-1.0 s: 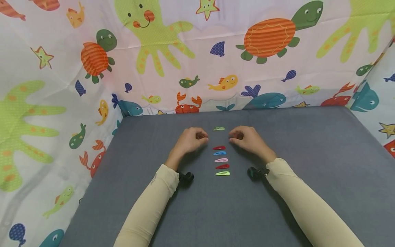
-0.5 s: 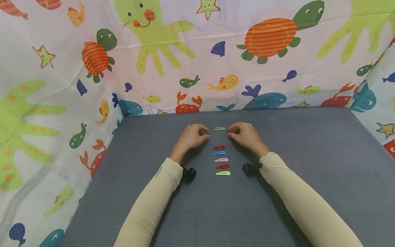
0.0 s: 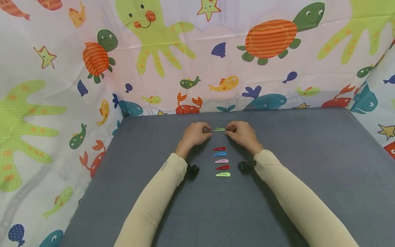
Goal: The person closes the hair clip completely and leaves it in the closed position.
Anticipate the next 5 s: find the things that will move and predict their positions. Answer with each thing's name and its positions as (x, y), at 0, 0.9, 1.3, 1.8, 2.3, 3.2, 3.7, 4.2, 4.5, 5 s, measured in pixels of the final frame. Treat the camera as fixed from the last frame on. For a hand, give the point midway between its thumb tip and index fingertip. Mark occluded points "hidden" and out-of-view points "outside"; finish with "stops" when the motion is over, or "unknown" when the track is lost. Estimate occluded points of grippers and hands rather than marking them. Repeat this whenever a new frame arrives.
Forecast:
light green hair clip: (220, 129) (219, 129) (220, 129) (219, 130) (219, 132) (217, 135) (218, 138) (218, 143) (219, 145) (221, 146)
left hand: (212, 132) (216, 129) (217, 130) (217, 131) (216, 132) (215, 136) (215, 139) (215, 143) (216, 146) (217, 147)
right hand: (227, 130) (224, 129) (224, 129) (223, 130) (223, 131) (221, 135) (222, 138) (223, 142) (224, 145) (225, 147)

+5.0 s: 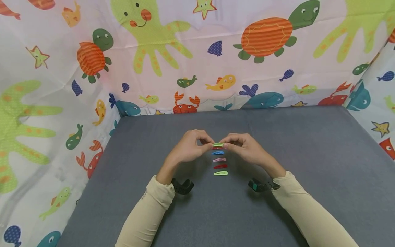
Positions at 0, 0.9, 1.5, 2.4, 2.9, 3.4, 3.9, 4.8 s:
light green hair clip: (218, 145) (218, 146) (219, 144) (218, 144) (217, 145) (218, 152) (220, 165) (221, 179)
left hand: (214, 146) (214, 147) (213, 146) (215, 145) (214, 148) (215, 154) (217, 168) (219, 181)
right hand: (223, 145) (222, 146) (222, 144) (222, 145) (222, 147) (223, 153) (224, 167) (227, 180)

